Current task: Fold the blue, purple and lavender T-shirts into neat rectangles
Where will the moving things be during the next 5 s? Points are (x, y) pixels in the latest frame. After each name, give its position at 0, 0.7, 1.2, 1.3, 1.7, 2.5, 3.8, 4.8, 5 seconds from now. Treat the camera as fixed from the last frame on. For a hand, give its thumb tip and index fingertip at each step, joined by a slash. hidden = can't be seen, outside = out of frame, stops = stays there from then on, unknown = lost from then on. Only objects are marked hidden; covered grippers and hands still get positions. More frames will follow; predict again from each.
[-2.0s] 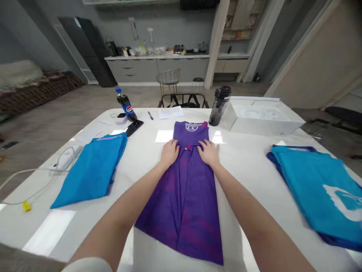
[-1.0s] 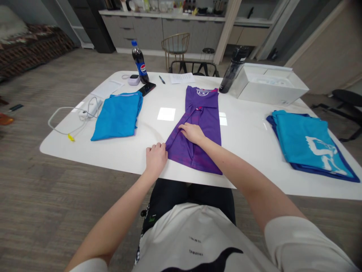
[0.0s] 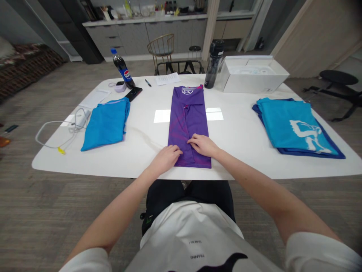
purple T-shirt: (189, 125) (189, 126) (189, 130) (189, 135) (188, 129) (187, 112) (188, 112) (186, 109) (187, 109)
left hand: (178, 156)/(183, 155) (166, 159)/(176, 161) (175, 163)/(181, 164) (177, 168)/(184, 170) (181, 152)/(183, 154) (175, 94)/(175, 97) (183, 101)/(186, 101) (184, 121)/(181, 114) (180, 126)/(177, 118)
right hand: (191, 143)/(187, 144) (214, 156)/(204, 159) (211, 164)/(209, 166) (213, 167)/(211, 170) (214, 156)/(211, 158) (199, 93)/(200, 95) (187, 99)/(187, 94) (193, 119)/(197, 113) (198, 123)/(203, 116)

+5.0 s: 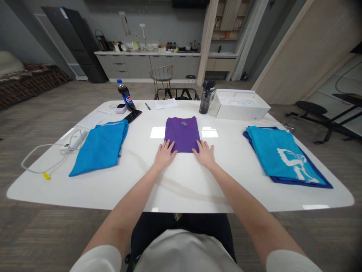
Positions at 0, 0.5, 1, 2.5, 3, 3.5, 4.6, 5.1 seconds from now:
purple T-shirt: (183, 134) (181, 139) (179, 141) (184, 155) (184, 158) (229, 170) (318, 158) (283, 157)
left hand: (176, 151)/(174, 142) (166, 150)/(166, 148) (166, 152)/(168, 150) (170, 137)/(167, 137) (169, 134)/(169, 134) (196, 132)/(195, 131) (264, 130)/(254, 124) (219, 149)/(221, 148)
right hand: (194, 148)/(198, 141) (199, 149)/(202, 151) (200, 150)/(201, 152) (195, 135)/(196, 136) (199, 137)/(199, 139) (245, 145)/(242, 145) (310, 132)/(322, 127) (248, 147)/(246, 147)

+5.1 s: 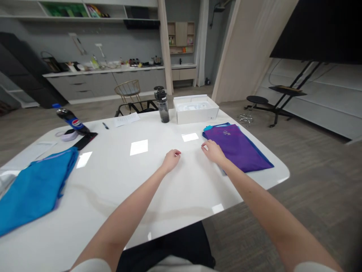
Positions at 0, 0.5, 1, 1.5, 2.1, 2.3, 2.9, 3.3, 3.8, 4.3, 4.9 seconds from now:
blue T-shirt with small chest logos: (33, 189) (33, 189) (32, 189) (6, 194) (100, 178) (138, 168) (153, 167) (149, 167) (150, 167) (138, 163) (139, 164)
left hand: (178, 156)/(181, 154) (90, 181)/(96, 177) (27, 187)/(28, 186) (42, 200)/(51, 197) (108, 166)/(99, 164) (147, 155)/(142, 149) (153, 156)/(157, 149) (130, 161)/(134, 156) (146, 149)/(146, 150) unknown
right hand: (202, 147)/(202, 147) (113, 181)/(112, 180) (65, 195)/(70, 194) (60, 197)/(56, 186) (130, 194)/(139, 196) (149, 201)/(156, 204) (162, 180)/(166, 190) (157, 155)/(160, 155) (161, 155)/(164, 158) (160, 155)/(163, 157) (157, 153)/(161, 153)

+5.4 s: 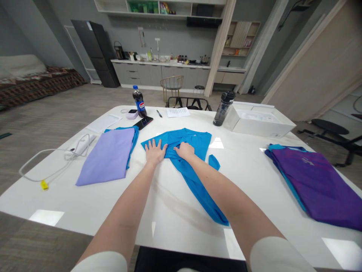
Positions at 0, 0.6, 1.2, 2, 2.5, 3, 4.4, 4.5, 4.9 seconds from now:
blue T-shirt with small chest logos: (189, 159) (199, 156) (201, 154) (201, 149) (202, 148) (202, 146) (203, 158) (204, 160) (195, 176)
right hand: (175, 147)/(180, 148) (247, 151)/(247, 154) (244, 149)/(242, 145) (236, 141)/(237, 141) (237, 139)/(235, 138) (234, 139)/(235, 139) (228, 182)/(231, 182) (224, 179)/(225, 180) (174, 227)/(170, 226)

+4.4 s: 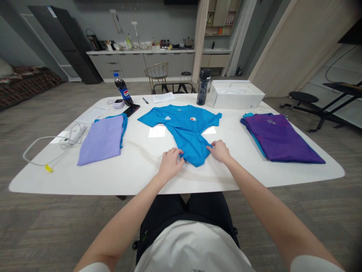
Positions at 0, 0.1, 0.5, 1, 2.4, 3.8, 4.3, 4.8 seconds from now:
blue T-shirt with small chest logos: (184, 128) (184, 129) (173, 135) (175, 139) (184, 150) (185, 154) (184, 147) (184, 147)
left hand: (181, 158)/(183, 155) (179, 156)/(182, 152) (144, 144)/(147, 142) (173, 171)/(172, 167) (177, 183)/(173, 185) (163, 118)/(159, 115) (158, 109)/(156, 111) (155, 113)/(150, 110)
right hand: (207, 146)/(211, 146) (203, 143)/(205, 145) (159, 168)/(156, 169) (210, 160)/(206, 156) (206, 174)/(208, 176) (216, 115)/(218, 116) (210, 108)/(211, 110) (210, 111)/(214, 110)

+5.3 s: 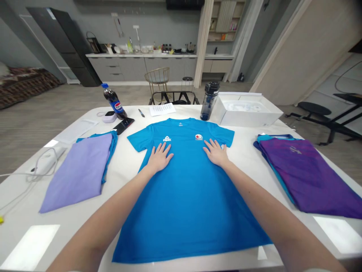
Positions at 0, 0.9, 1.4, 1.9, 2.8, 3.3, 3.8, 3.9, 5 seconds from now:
blue T-shirt with small chest logos: (186, 181) (187, 182) (188, 185) (186, 189) (185, 179) (187, 178) (185, 172) (184, 170) (188, 184)
left hand: (172, 153)/(170, 145) (181, 192)/(176, 174) (191, 202)/(190, 183) (186, 170)/(186, 158) (144, 132)/(140, 132) (143, 130)/(140, 129) (160, 122)/(159, 123) (161, 120)/(159, 118) (197, 188)/(195, 170)
right hand: (205, 146)/(206, 140) (196, 191)/(199, 174) (193, 203)/(189, 185) (198, 174)/(196, 163) (228, 130)/(229, 130) (227, 128)/(229, 127) (202, 120)/(203, 121) (200, 118)/(201, 117) (203, 184)/(204, 169)

